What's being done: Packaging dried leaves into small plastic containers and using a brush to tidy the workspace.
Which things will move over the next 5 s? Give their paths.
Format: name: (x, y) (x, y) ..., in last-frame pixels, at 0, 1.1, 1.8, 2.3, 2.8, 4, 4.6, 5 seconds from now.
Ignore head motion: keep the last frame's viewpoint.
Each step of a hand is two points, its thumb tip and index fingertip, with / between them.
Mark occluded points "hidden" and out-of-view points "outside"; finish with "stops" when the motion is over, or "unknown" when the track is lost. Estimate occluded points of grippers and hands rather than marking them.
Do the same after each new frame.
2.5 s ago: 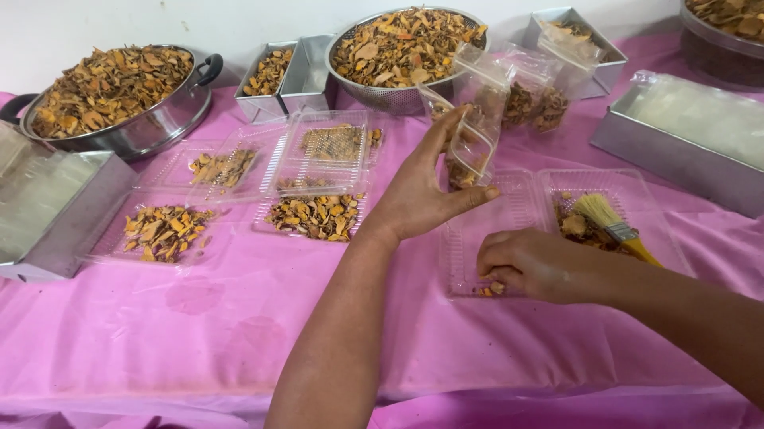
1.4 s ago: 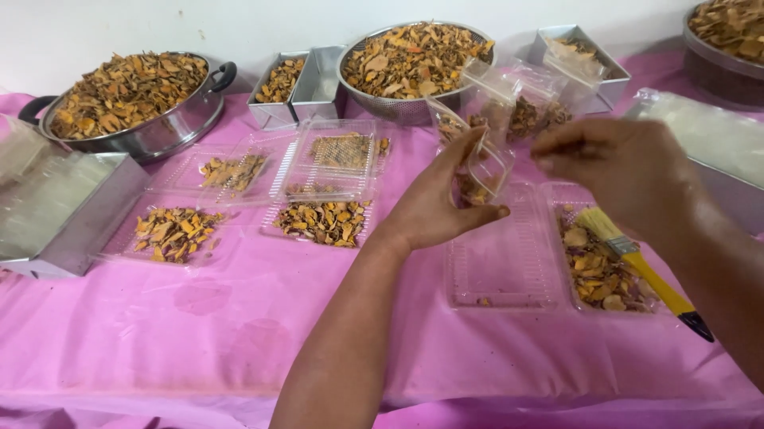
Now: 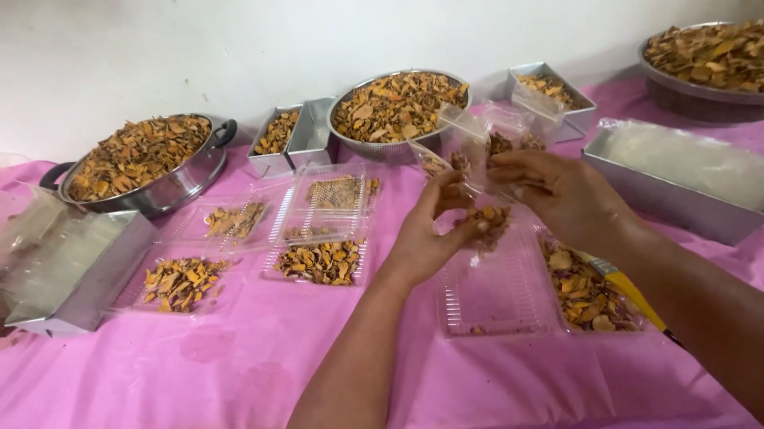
small zip bag of dried leaves: (485, 218) (478, 223) (481, 232) (484, 229) (487, 223) (447, 174) (484, 198) (561, 143)
left hand: (483, 225)/(462, 173) (469, 206)/(465, 197) (474, 218)/(469, 208) (466, 213)/(469, 204) (460, 203)/(467, 191) (414, 181)/(433, 174) (459, 196)/(476, 180) (523, 283)/(535, 253)
right hand: (509, 194)/(487, 164) (485, 209)/(484, 195) (490, 220)/(493, 229) (506, 213)/(503, 208) (516, 199)/(511, 193) (502, 208)/(502, 190) (515, 198)/(509, 185) (579, 142)/(580, 142)

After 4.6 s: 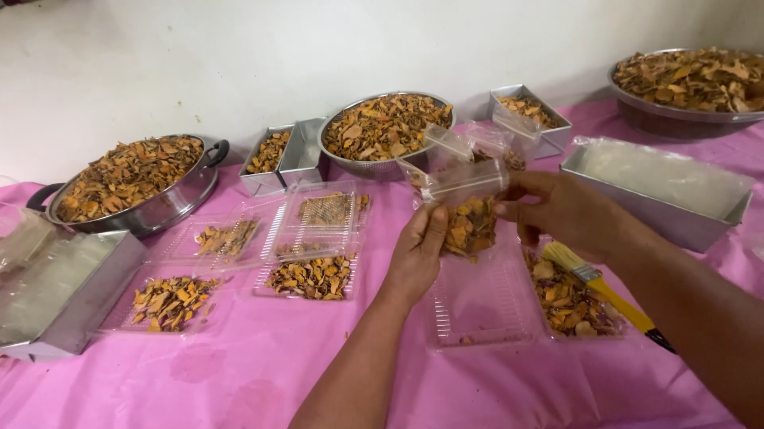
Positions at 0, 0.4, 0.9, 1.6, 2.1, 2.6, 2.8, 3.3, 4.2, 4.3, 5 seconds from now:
small zip bag of dried leaves: (468, 212) (538, 160) (495, 172) (502, 175) stops
yellow-handled paintbrush: (604, 290) (604, 290) (604, 290) (571, 312) (570, 266) (587, 271) (551, 262) (616, 296) (548, 258) (552, 262) (562, 235)
clear clamshell container with dried leaves: (525, 286) (525, 286) (525, 286) (490, 312) (499, 319) (499, 315) (494, 317) (498, 311) (494, 306) (494, 308) (494, 301)
left hand: (445, 211)/(460, 195) (508, 292)/(518, 264) (529, 346)/(545, 335) (484, 400)/(517, 371) (505, 399)/(530, 377) (493, 391)/(522, 366) (493, 388)/(522, 368) (492, 377)/(515, 363) (491, 370)/(512, 357) (492, 370)/(511, 357) (489, 363)/(509, 351)
right hand: (497, 212)/(492, 200) (554, 159)/(555, 160) (517, 192)/(519, 179) (578, 343)/(553, 309) (587, 273)/(555, 271) (603, 264)/(576, 277) (553, 271)/(544, 278) (628, 277)/(623, 298) (540, 255)/(534, 264) (549, 252)/(542, 266) (566, 244)/(550, 245)

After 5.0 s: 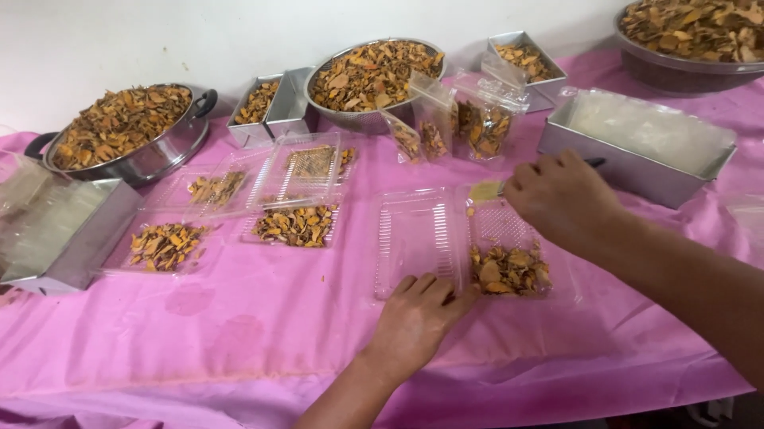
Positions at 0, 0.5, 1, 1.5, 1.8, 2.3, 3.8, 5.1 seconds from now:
yellow-handled paintbrush: (528, 180) (512, 174) (506, 171) (475, 209) (487, 204) (546, 188) (548, 228) (602, 255)
clear clamshell container with dried leaves: (462, 244) (465, 242) (464, 242) (465, 241) (464, 240) (463, 239) (450, 245) (444, 246)
left hand: (454, 301)/(473, 291) (454, 300)/(474, 288) (457, 299)/(473, 289) (455, 298)/(476, 290) (453, 299)/(475, 288) (451, 300)/(472, 288) (447, 304)/(470, 289) (467, 267)/(483, 269)
right hand: (543, 194)/(526, 194) (521, 163)/(521, 185) (532, 171)/(520, 169) (479, 208)/(466, 209) (489, 218)/(490, 223) (582, 189)/(555, 195) (582, 229)/(578, 253) (632, 262)/(596, 239)

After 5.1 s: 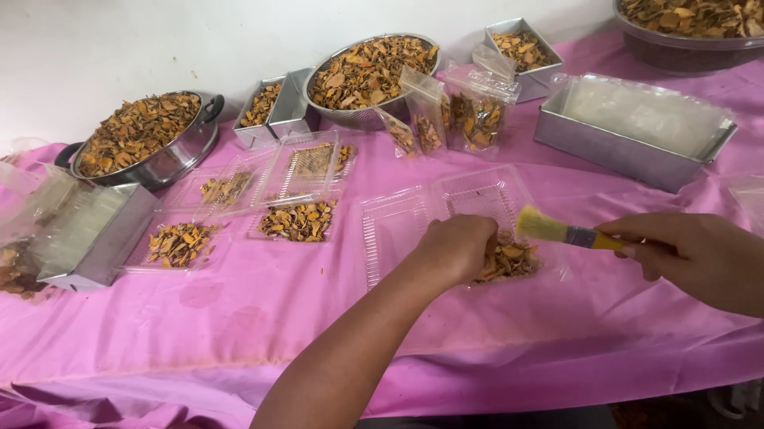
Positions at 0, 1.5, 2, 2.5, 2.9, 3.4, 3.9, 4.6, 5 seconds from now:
yellow-handled paintbrush: (606, 241) (594, 263) (609, 224) (616, 202) (658, 219) (656, 221) (655, 224) (608, 254) (622, 238)
flat dried leaf piece: hidden (481, 214) (508, 264) (481, 222) (479, 211) (476, 201) (476, 201) hidden hidden
left hand: (468, 256)/(484, 258) (468, 215)/(470, 205) (494, 273)/(503, 272) (464, 245)/(485, 233) (460, 203)/(460, 213) (497, 260)/(494, 265) (496, 261)/(500, 262) (513, 221)/(515, 228) (508, 227)/(514, 227)
right hand: (636, 247)/(600, 225) (586, 266)/(566, 249) (617, 212)/(595, 216) (610, 195)/(593, 194) (654, 214)/(636, 203) (667, 218)/(651, 206) (663, 220)/(646, 210) (615, 263)/(598, 246) (639, 224)/(632, 225)

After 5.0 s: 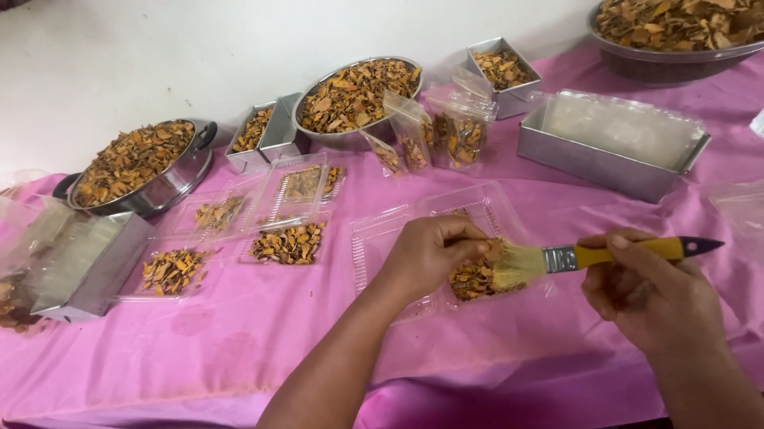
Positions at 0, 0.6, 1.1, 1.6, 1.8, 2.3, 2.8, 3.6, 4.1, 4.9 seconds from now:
yellow-handled paintbrush: (597, 255) (649, 262) (623, 267) (653, 265) (644, 267) (638, 270) (632, 270) (621, 274) (588, 297) (570, 276)
small dried leaf piece: (493, 249) (468, 233) (452, 223) (452, 223) (452, 223) (452, 223) (452, 223) (452, 223) (452, 223) hidden
small dried leaf piece: hidden hidden hidden hidden hidden hidden hidden (498, 251) (486, 236) (468, 236)
left hand: (486, 247)/(492, 248) (441, 231)/(452, 234) (442, 275)/(463, 282) (497, 284)/(502, 276) (490, 284)/(495, 280) (494, 289)/(501, 293) (501, 283)/(513, 296) (497, 254)/(502, 251) (480, 242)/(489, 234) (461, 241)/(468, 231)
right hand: (612, 241)/(606, 243) (663, 258)/(641, 248) (640, 262)/(620, 253) (676, 262)/(653, 250) (663, 265)/(644, 252) (656, 267)/(636, 253) (649, 269)/(630, 255) (631, 280)/(614, 267) (591, 300)/(579, 279) (579, 279)/(558, 268)

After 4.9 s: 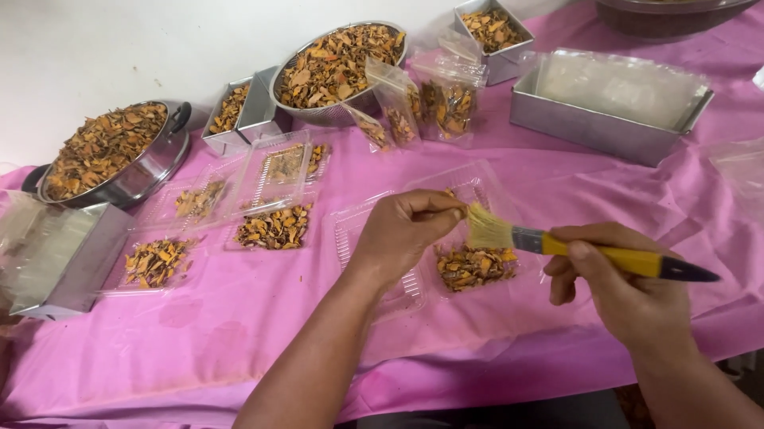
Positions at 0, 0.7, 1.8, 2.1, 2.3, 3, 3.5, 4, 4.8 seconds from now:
yellow-handled paintbrush: (573, 248) (645, 248) (589, 270) (617, 244) (594, 257) (649, 249) (651, 253) (633, 256) (631, 258)
small dried leaf piece: (464, 211) (458, 196) hidden hidden hidden hidden hidden hidden hidden
small dried leaf piece: hidden hidden hidden (488, 240) (481, 235) (446, 187) (450, 194) stops
left hand: (458, 217)/(464, 206) (439, 220)/(447, 219) (482, 235)/(496, 245) (482, 235)/(489, 234) (475, 234)/(480, 228) (436, 179)/(443, 183) (458, 252)/(474, 262) (456, 253)/(473, 257) (466, 251)/(481, 252)
right hand: (583, 251)/(560, 240) (666, 244)/(646, 233) (598, 276)/(581, 257) (618, 251)/(597, 242) (599, 248)/(579, 241) (653, 249)/(632, 234) (661, 251)/(641, 236) (640, 254)/(623, 240) (637, 255)/(619, 243)

